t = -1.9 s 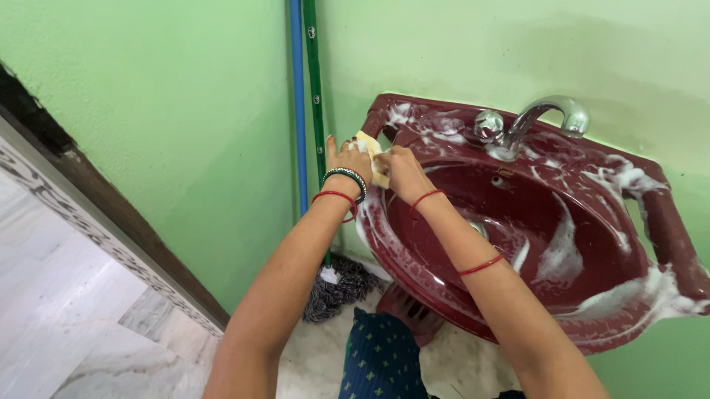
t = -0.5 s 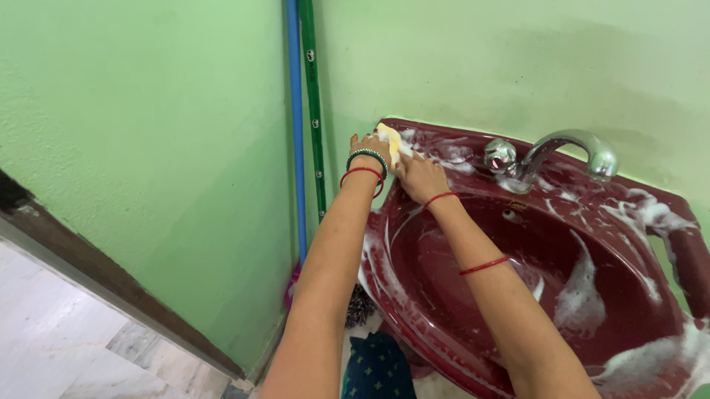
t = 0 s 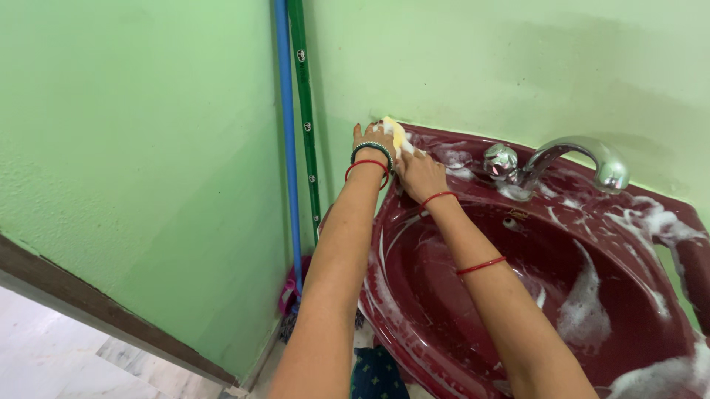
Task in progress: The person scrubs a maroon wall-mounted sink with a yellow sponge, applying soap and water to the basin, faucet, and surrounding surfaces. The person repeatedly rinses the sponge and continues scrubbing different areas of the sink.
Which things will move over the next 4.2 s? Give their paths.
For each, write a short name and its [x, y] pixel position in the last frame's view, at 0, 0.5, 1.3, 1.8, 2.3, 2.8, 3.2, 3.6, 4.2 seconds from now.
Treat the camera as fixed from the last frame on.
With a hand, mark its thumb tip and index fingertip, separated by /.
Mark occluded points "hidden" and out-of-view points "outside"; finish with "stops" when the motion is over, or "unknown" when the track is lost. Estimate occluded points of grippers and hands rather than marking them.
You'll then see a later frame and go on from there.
soapy yellow sponge: [395, 135] [407, 136] [445, 144] [463, 152] [464, 160] [461, 177] [439, 180] [431, 188] [422, 187]
left hand: [390, 150]/[388, 131] [394, 146]/[402, 127] [430, 148]/[441, 134] [449, 156]/[462, 135] [455, 178]/[464, 155] [451, 184]/[446, 180] [430, 186]/[427, 182] [423, 192]/[419, 186] [417, 201]/[409, 201]
right hand: [399, 161]/[403, 156] [403, 160]/[409, 159] [433, 174]/[439, 174] [454, 181]/[462, 181] [471, 189]/[475, 193] [478, 191]/[481, 194] [461, 196]/[461, 195] [451, 203]/[450, 198] [434, 210]/[425, 194]

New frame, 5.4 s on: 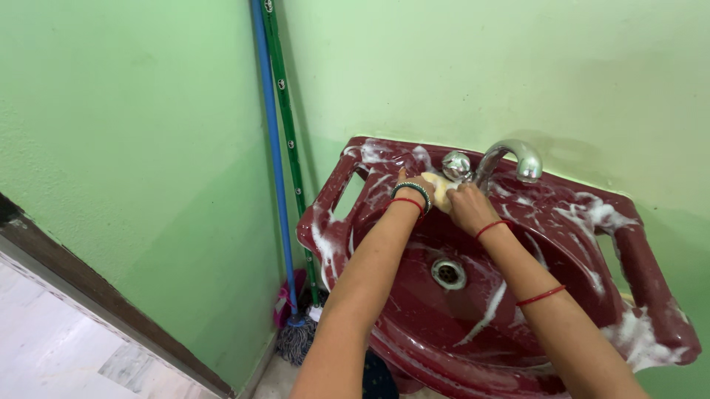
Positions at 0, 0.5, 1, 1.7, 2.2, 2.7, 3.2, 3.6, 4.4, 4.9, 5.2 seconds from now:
soapy yellow sponge: [439, 191] [470, 204] [505, 218] [516, 210] [518, 198] [517, 204] [540, 223] [538, 223] [531, 224] [526, 216] [527, 213]
left hand: [427, 192]/[431, 192] [458, 205]/[457, 205] [493, 220]/[488, 216] [509, 212]/[500, 207] [511, 207]/[504, 208] [509, 211]/[505, 212] [530, 220]/[528, 218] [531, 225]/[528, 227] [515, 220]/[513, 214] [517, 216]/[512, 217] [521, 219]/[515, 221]
right hand: [456, 205]/[453, 199] [486, 220]/[486, 212] [520, 232]/[520, 227] [526, 223]/[519, 221] [523, 218]/[523, 208] [530, 220]/[525, 218] [559, 232]/[546, 224] [554, 235]/[547, 231] [543, 228]/[539, 213] [540, 223]/[537, 221] [546, 221]/[538, 218]

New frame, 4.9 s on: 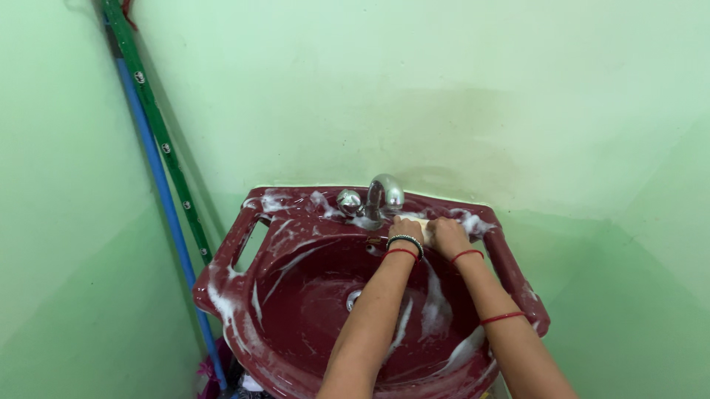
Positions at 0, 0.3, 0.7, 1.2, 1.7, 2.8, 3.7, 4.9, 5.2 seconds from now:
soapy yellow sponge: [423, 228] [424, 225] [432, 229] [456, 252] [458, 254] [427, 222] [416, 201] [465, 213] [467, 217]
left hand: [416, 229]/[413, 231] [420, 231]/[417, 234] [425, 233]/[423, 233] [442, 243]/[441, 242] [448, 246]/[447, 244] [426, 238]/[421, 218] [409, 216]/[402, 202] [459, 223]/[459, 211] [462, 226]/[461, 224]
right hand: [433, 232]/[431, 230] [438, 229]/[432, 228] [448, 232]/[437, 229] [466, 260]/[457, 247] [464, 260]/[461, 251] [446, 226]/[443, 224] [416, 222]/[411, 210] [475, 222]/[475, 222] [483, 228]/[477, 227]

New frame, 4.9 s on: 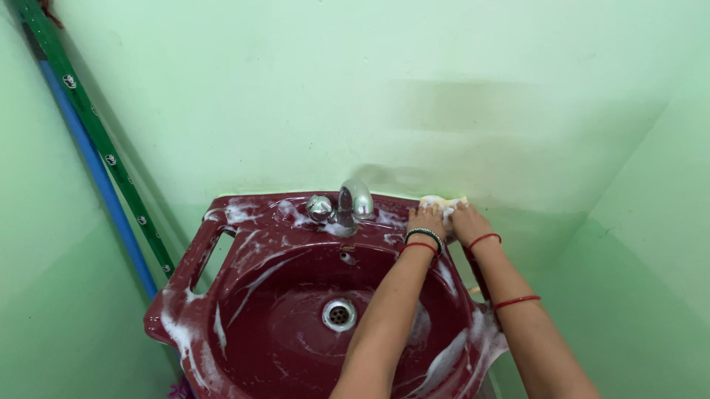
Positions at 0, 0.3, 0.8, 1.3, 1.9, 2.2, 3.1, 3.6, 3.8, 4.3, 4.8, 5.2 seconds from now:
soapy yellow sponge: [445, 209] [447, 214] [454, 224] [463, 235] [474, 253] [485, 263] [503, 298] [507, 316] [504, 311] [477, 265] [462, 238] [455, 225]
left hand: [439, 220]/[439, 207] [443, 224]/[441, 220] [446, 234]/[444, 234] [451, 244]/[449, 240] [465, 266]/[462, 260] [480, 291]/[471, 275] [484, 313]/[483, 305] [491, 339]/[488, 330] [493, 338]/[489, 328] [470, 288]/[466, 281] [455, 259]/[453, 254] [448, 243]/[447, 242]
right hand: [456, 218]/[455, 218] [464, 224]/[457, 223] [476, 229]/[466, 225] [489, 243]/[475, 236] [502, 263]/[488, 254] [514, 274]/[498, 263] [528, 320]/[522, 303] [528, 347]/[523, 330] [528, 334]/[519, 320] [509, 276]/[495, 266] [489, 247]/[478, 241] [483, 235]/[466, 227]

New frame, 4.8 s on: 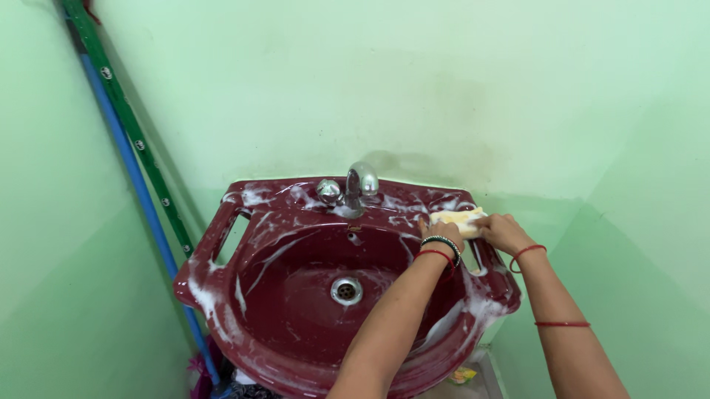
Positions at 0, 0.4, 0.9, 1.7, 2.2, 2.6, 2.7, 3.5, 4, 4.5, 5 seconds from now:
soapy yellow sponge: [460, 222] [454, 210] [445, 203] [430, 219] [431, 233] [436, 238] [435, 237] [402, 218] [389, 218] [416, 226] [431, 239]
left hand: [454, 240]/[452, 237] [447, 227]/[446, 226] [439, 211]/[435, 216] [420, 227]/[418, 226] [421, 238]/[425, 237] [432, 243]/[430, 241] [432, 240]/[428, 239] [396, 223]/[384, 219] [379, 218]/[375, 218] [404, 226]/[402, 224] [424, 240]/[420, 237]
right hand: [485, 229]/[475, 224] [480, 219]/[464, 212] [457, 209]/[449, 205] [446, 231]/[443, 229] [452, 243]/[443, 241] [451, 250]/[448, 248] [448, 245]/[450, 245] [417, 229]/[409, 226] [409, 228]/[398, 222] [436, 233]/[426, 230] [447, 252]/[442, 244]

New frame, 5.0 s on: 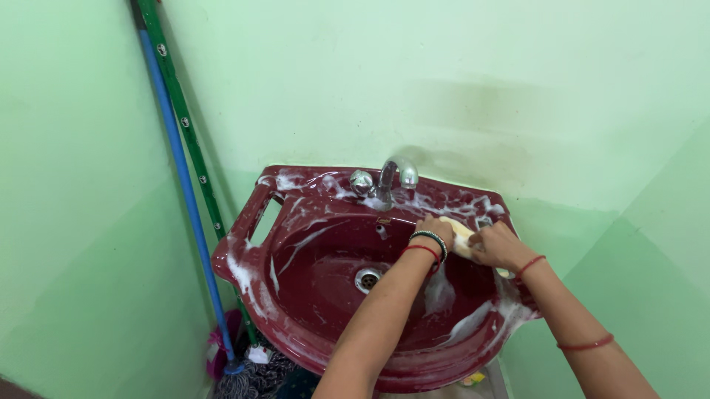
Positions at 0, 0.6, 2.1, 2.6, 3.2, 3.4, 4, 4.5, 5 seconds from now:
soapy yellow sponge: [459, 237] [482, 259] [447, 344] [378, 352] [301, 323] [290, 307] [284, 280] [307, 320] [381, 355]
left hand: [452, 238]/[447, 235] [468, 262]/[477, 252] [423, 335]/[441, 317] [365, 324]/[382, 313] [303, 301]/[317, 287] [284, 294]/[297, 287] [275, 267]/[291, 262] [288, 306]/[313, 289] [360, 336]/[372, 321]
right hand: [475, 252]/[470, 244] [499, 279]/[489, 268] [455, 388]/[450, 341] [403, 387]/[385, 360] [308, 353]/[298, 326] [284, 333]/[280, 318] [276, 294]/[274, 288] [303, 344]/[307, 323] [397, 368]/[381, 332]

